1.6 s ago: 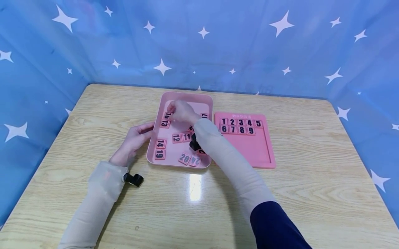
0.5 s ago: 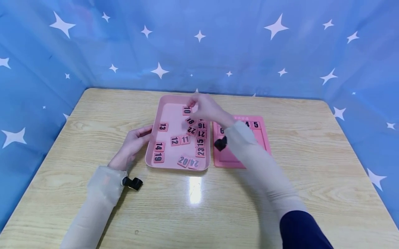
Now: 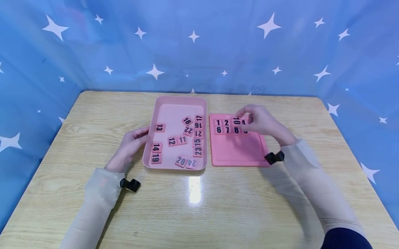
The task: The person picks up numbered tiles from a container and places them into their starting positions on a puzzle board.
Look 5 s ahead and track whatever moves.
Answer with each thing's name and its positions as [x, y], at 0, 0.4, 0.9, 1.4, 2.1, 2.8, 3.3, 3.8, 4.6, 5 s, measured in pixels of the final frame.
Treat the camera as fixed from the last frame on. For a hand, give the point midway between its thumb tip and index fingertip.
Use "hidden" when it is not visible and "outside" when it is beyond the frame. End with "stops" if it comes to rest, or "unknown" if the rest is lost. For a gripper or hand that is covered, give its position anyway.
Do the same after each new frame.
pink number 10 tile: [237, 120] [254, 135] [254, 141] [254, 141] [255, 139] [255, 139] [254, 133] stops
right hand: [243, 123] [261, 136] [261, 142] [260, 143] [261, 141] [258, 140] [261, 134] [263, 133] [218, 121] [200, 126]

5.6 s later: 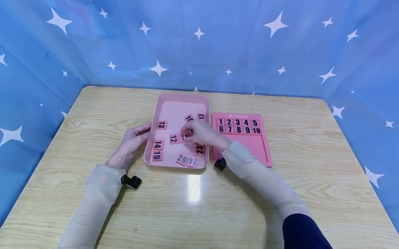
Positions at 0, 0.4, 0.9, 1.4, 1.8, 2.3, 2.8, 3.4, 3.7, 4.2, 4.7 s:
pink number 11 tile: [183, 138] [184, 138] [184, 138] [189, 134] [212, 131] [223, 138] stops
right hand: [187, 137] [188, 138] [189, 139] [192, 135] [215, 131] [228, 139] [227, 140] [231, 142] [231, 141] [221, 128] [194, 129]

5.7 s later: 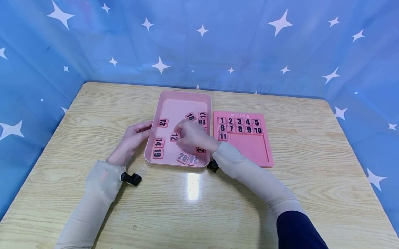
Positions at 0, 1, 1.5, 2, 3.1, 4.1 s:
pink number 12 tile: [175, 137] [211, 132] [232, 142] [236, 143] [233, 137] [233, 137]
right hand: [180, 138] [217, 134] [240, 144] [242, 144] [240, 139] [225, 126]

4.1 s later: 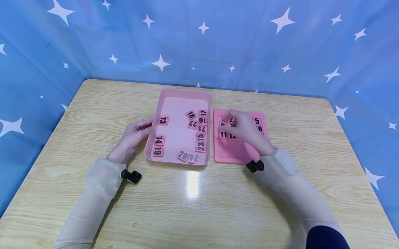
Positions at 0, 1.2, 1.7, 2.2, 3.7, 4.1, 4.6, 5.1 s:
pink number 13 tile: [163, 120] [163, 120] [170, 116] [178, 110] [245, 146] [247, 142] [243, 136] [243, 136]

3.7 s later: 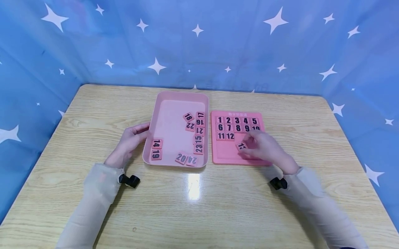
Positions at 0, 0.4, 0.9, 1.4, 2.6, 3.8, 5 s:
pink number 13 tile: [242, 147] [244, 143] [240, 137] stops
pink number 14 tile: [157, 143] [157, 143] [157, 143] [157, 143] [157, 143] [156, 144] [171, 131]
right hand: [247, 148] [250, 145] [247, 139] [247, 139] [174, 133] [162, 143] [177, 133]

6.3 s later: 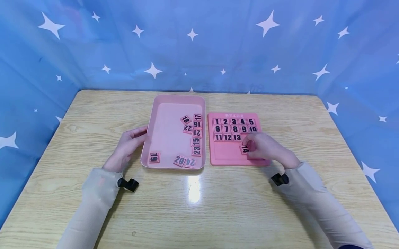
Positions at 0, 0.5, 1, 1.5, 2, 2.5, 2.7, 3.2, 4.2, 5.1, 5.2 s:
pink number 14 tile: [245, 149] [245, 149] [248, 145] [246, 138] stops
right hand: [250, 151] [252, 151] [253, 148] [253, 140] [253, 139] [235, 125] [220, 124] [203, 134] [200, 142] stops

